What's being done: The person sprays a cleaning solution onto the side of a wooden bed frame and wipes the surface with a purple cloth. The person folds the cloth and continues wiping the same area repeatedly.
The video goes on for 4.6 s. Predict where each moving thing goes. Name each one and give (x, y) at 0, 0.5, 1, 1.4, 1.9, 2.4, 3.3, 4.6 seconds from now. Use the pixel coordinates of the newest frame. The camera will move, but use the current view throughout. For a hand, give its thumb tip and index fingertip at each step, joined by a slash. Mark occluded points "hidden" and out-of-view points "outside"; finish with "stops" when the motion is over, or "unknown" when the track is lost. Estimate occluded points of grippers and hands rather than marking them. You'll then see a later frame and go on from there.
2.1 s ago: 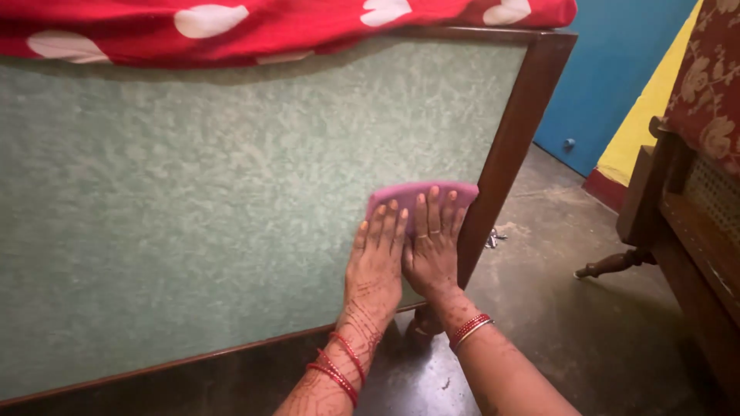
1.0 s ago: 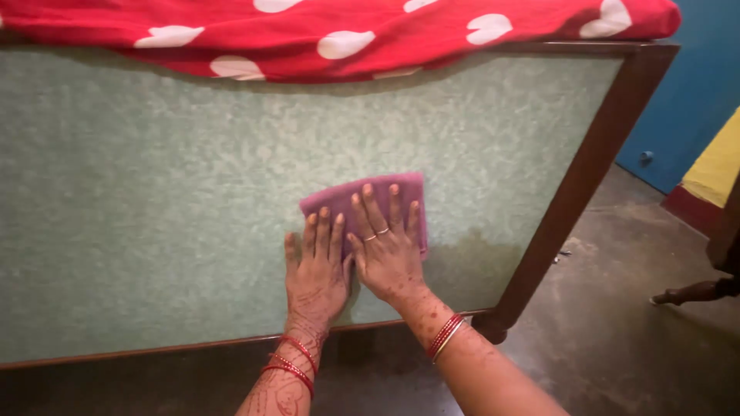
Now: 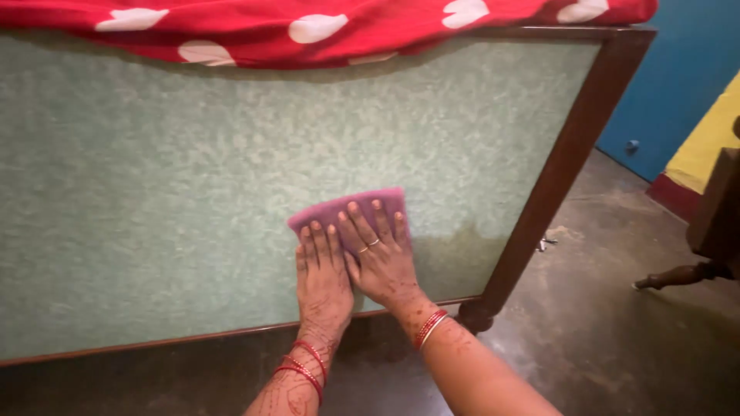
purple cloth: (355, 230) (440, 230) (476, 240) (436, 233) (357, 245) (302, 261) (398, 242) (411, 261)
left hand: (342, 263)/(328, 227) (423, 267)/(420, 229) (448, 276)/(453, 236) (403, 266)/(414, 226) (327, 280)/(331, 241) (279, 299)/(274, 263) (370, 285)/(378, 244) (369, 296)/(387, 261)
right hand: (347, 252)/(342, 214) (432, 252)/(438, 216) (458, 258)/(474, 225) (415, 249)/(436, 215) (342, 263)/(349, 227) (290, 283)/(284, 250) (388, 266)/(389, 232) (397, 279)/(405, 250)

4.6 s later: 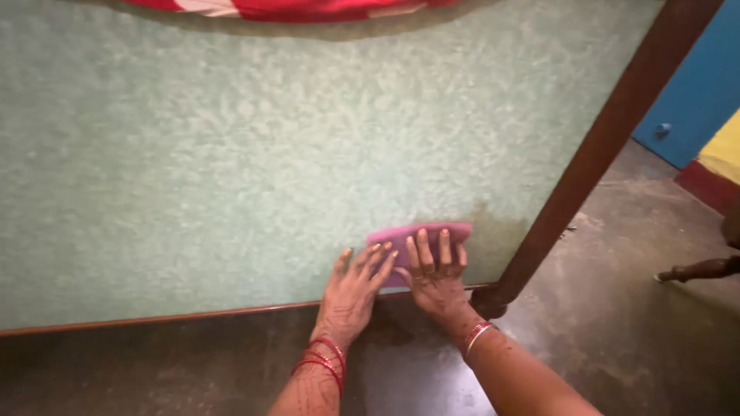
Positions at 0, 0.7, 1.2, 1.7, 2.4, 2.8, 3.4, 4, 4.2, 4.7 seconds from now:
purple cloth: (416, 251) (300, 261) (292, 263) (348, 263) (470, 261) (474, 241) (347, 197) (284, 205) (308, 173) (440, 150)
left hand: (370, 285)/(391, 250) (256, 305)/(273, 264) (266, 307)/(268, 267) (322, 306)/(327, 268) (439, 303)/(446, 267) (438, 284)/(453, 242) (315, 224)/(308, 181) (280, 233)/(246, 200) (302, 200)/(267, 161) (421, 192)/(418, 133)
right hand: (401, 268)/(411, 239) (286, 278)/(281, 251) (293, 284)/(273, 257) (349, 284)/(334, 259) (463, 282)/(459, 258) (459, 256)/(467, 229) (328, 216)/(334, 174) (280, 234)/(258, 196) (305, 202)/(285, 160) (421, 181)/(436, 132)

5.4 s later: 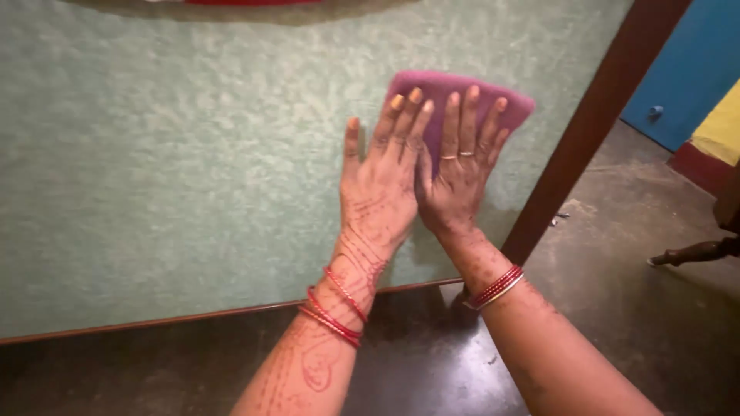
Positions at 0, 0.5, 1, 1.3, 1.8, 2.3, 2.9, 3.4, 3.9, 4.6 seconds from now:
purple cloth: (453, 122) (336, 114) (245, 178) (237, 195) (286, 132) (411, 108) (479, 154) (392, 126) (255, 134) (194, 190)
left hand: (413, 158)/(423, 102) (301, 146)/(290, 90) (231, 208)/(193, 170) (231, 224)/(189, 192) (279, 171)/(247, 122) (382, 154)/(379, 91) (450, 187)/(469, 135) (361, 153)/(363, 102) (230, 164)/(214, 111) (191, 214)/(154, 176)
right hand: (420, 148)/(454, 98) (313, 142)/(319, 76) (233, 209)/(204, 160) (229, 222)/(193, 184) (286, 166)/(259, 115) (393, 140)/(398, 81) (449, 166)/(483, 133) (365, 149)/(385, 99) (240, 162)/(230, 105) (192, 218)/(159, 175)

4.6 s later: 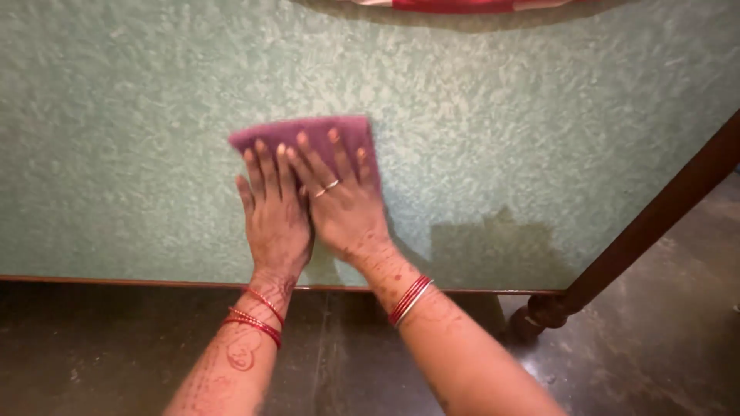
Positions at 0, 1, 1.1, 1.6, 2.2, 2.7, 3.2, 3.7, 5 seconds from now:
purple cloth: (314, 165) (500, 82) (524, 87) (620, 121) (588, 124) (453, 103) (364, 150) (438, 105) (701, 87)
left hand: (307, 188)/(282, 147) (484, 119)/(480, 52) (503, 124)/(505, 58) (573, 162)/(607, 99) (536, 159)/(561, 101) (410, 138)/(419, 82) (345, 184)/(326, 141) (420, 147)/(404, 89) (624, 133)/(686, 65)
right hand: (310, 191)/(292, 147) (484, 121)/(495, 60) (503, 127)/(520, 65) (587, 161)/(613, 104) (536, 164)/(583, 96) (423, 144)/(438, 74) (352, 186)/(337, 134) (415, 145)/(424, 88) (633, 113)/(718, 68)

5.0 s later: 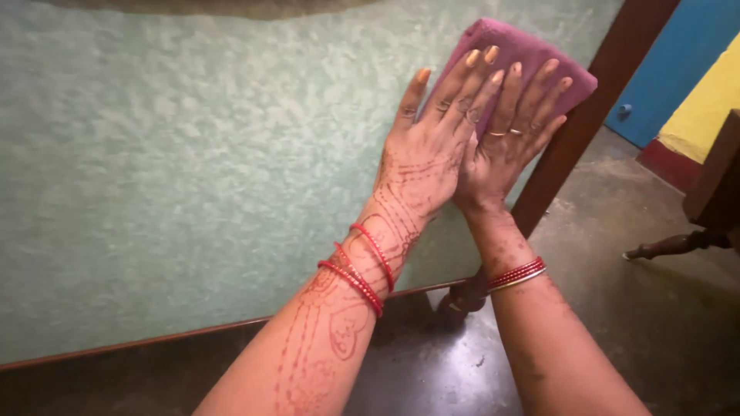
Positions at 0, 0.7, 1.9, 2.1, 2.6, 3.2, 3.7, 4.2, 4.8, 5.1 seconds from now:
purple cloth: (509, 90) (290, 84) (237, 160) (300, 152) (401, 169) (406, 184) (287, 167) (199, 221) (185, 262) (237, 211)
left hand: (461, 134)/(492, 71) (255, 136)/(246, 61) (221, 205)/(201, 149) (278, 195)/(271, 140) (372, 208)/(378, 159) (368, 217)/(381, 176) (269, 206)/(250, 158) (199, 255)/(154, 226) (207, 290)/(149, 268) (245, 250)/(208, 212)
right hand: (465, 115)/(518, 73) (261, 129)/(276, 56) (225, 195)/(214, 141) (283, 184)/(283, 133) (373, 194)/(394, 152) (373, 207)/(401, 169) (267, 196)/(263, 145) (182, 247)/(150, 215) (182, 283)/(142, 257) (234, 238)/(207, 208)

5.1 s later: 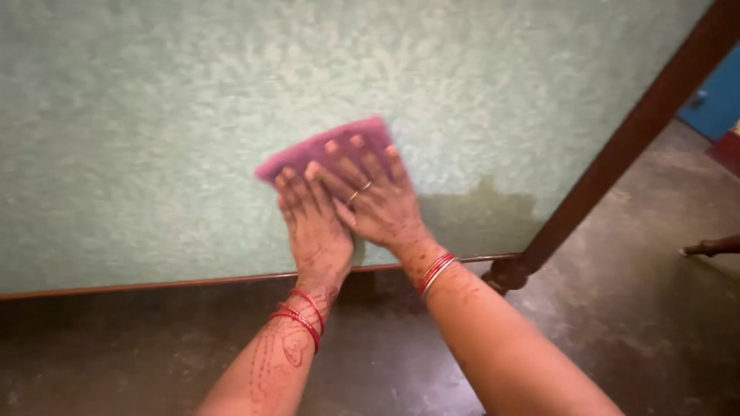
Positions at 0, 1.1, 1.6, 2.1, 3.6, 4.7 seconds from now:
purple cloth: (335, 169) (537, 186) (475, 150) (342, 163) (359, 183) (481, 212)
left hand: (338, 207)/(307, 169) (501, 223)/(519, 179) (434, 186)/(448, 141) (320, 200)/(310, 157) (348, 228)/(336, 186) (456, 252)/(462, 211)
right hand: (332, 194)/(315, 163) (509, 208)/(537, 170) (442, 177)/(469, 132) (324, 188)/(321, 144) (352, 213)/(341, 178) (464, 244)/(470, 207)

